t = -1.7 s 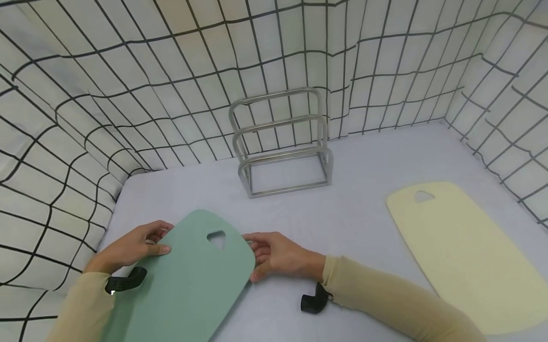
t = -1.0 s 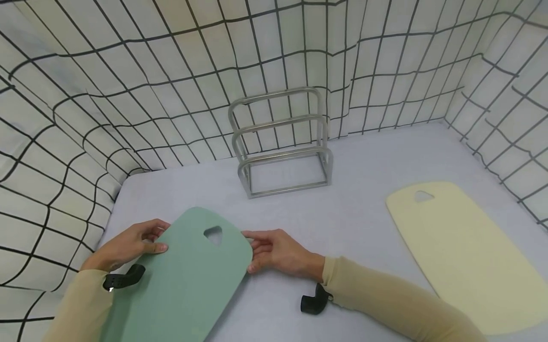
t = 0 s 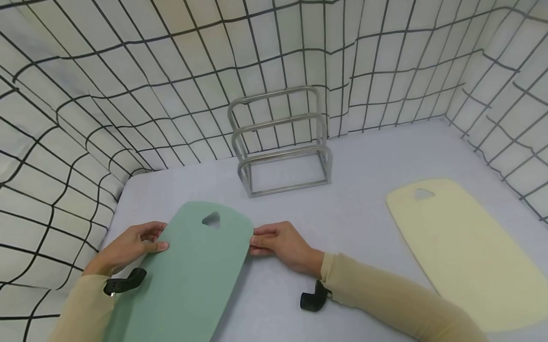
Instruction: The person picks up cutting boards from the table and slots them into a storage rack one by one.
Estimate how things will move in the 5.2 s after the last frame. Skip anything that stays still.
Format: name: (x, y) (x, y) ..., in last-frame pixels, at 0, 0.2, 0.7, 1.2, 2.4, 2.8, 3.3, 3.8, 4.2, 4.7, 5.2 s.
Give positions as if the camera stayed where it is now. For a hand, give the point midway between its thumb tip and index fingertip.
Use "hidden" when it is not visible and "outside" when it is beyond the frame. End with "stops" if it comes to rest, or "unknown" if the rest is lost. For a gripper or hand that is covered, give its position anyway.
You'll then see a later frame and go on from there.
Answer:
green cutting board: (181, 287) (182, 286) (187, 284) (188, 283) (192, 275) (194, 273) (192, 272) (189, 272) (191, 271) (193, 269) (194, 267)
left hand: (160, 235) (161, 236) (158, 235) (156, 234) (154, 230) (155, 230) (153, 231) (148, 231) stops
right hand: (239, 239) (239, 237) (239, 232) (238, 237) (242, 227) (241, 225) (239, 237) (237, 233) (240, 232) (239, 225) (238, 222)

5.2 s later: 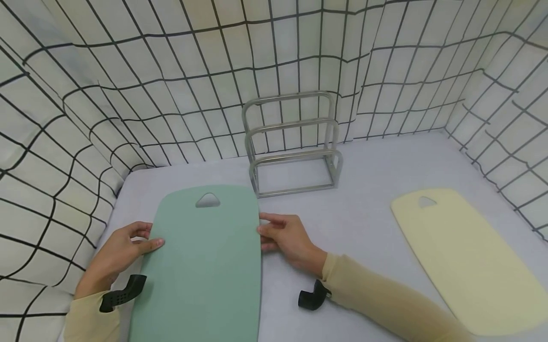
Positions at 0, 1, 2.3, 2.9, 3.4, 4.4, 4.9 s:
green cutting board: (200, 267) (202, 263) (207, 260) (206, 260) (206, 255) (200, 247) (198, 243)
left hand: (149, 231) (147, 231) (153, 233) (150, 232) (147, 229) (136, 221) (131, 217)
right hand: (248, 222) (242, 223) (247, 220) (247, 217) (245, 214) (240, 202) (238, 197)

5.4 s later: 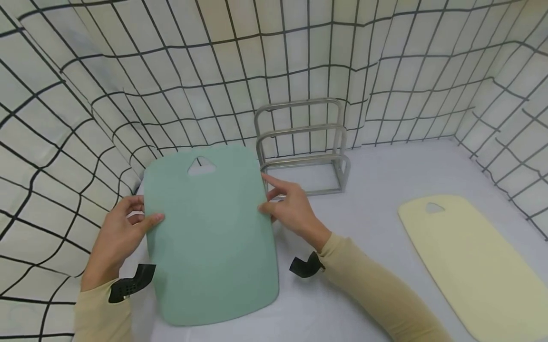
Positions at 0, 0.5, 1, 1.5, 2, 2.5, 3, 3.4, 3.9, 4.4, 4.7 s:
green cutting board: (211, 231) (211, 222) (214, 216) (212, 211) (212, 210) (206, 210) (199, 209) (193, 206) (188, 201) (183, 198) (180, 196)
left hand: (148, 205) (146, 196) (149, 189) (148, 187) (149, 185) (140, 186) (131, 186) (123, 185) (118, 183) (110, 182) (108, 181)
right hand: (251, 189) (252, 182) (257, 179) (258, 176) (258, 176) (255, 177) (249, 179) (243, 177) (240, 173) (235, 172) (233, 168)

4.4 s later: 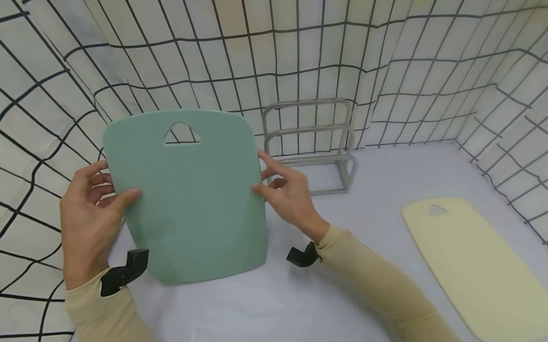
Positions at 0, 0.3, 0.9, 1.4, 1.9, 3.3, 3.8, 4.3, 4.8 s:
green cutting board: (193, 196) (190, 194) (184, 190) (183, 185) (181, 180) (175, 162) (171, 154) (164, 148) (162, 144)
left hand: (117, 178) (114, 176) (108, 174) (107, 170) (104, 167) (89, 150) (81, 144) (69, 137) (65, 132)
right hand: (246, 170) (244, 166) (240, 162) (240, 158) (240, 153) (239, 136) (237, 130) (234, 124) (231, 120)

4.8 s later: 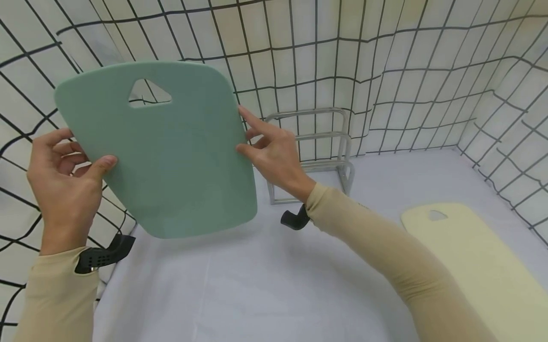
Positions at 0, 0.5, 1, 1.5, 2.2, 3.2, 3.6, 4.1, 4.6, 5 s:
green cutting board: (169, 151) (166, 146) (166, 142) (165, 138) (169, 131) (181, 121) (183, 115) (186, 112) (187, 110) (191, 108)
left hand: (87, 141) (85, 136) (87, 133) (90, 129) (99, 124) (115, 114) (116, 108) (122, 104) (123, 102) (127, 99)
right hand: (230, 128) (227, 124) (227, 121) (227, 118) (230, 113) (238, 103) (241, 99) (245, 97) stops

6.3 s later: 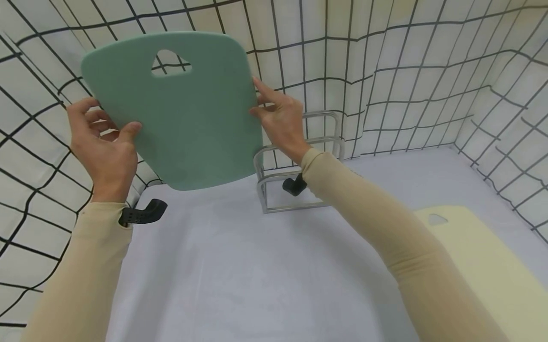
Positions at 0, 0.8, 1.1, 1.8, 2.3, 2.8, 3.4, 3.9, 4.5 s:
green cutting board: (181, 112) (187, 108) (189, 106) (195, 104) (200, 102) (204, 101) (207, 101) (211, 100) (215, 99)
left hand: (112, 107) (118, 102) (119, 101) (126, 98) (134, 97) (138, 97) (141, 95) (145, 93) (149, 91)
right hand: (242, 94) (248, 90) (250, 89) (256, 86) (261, 85) (265, 84) (268, 83) (272, 82) (276, 81)

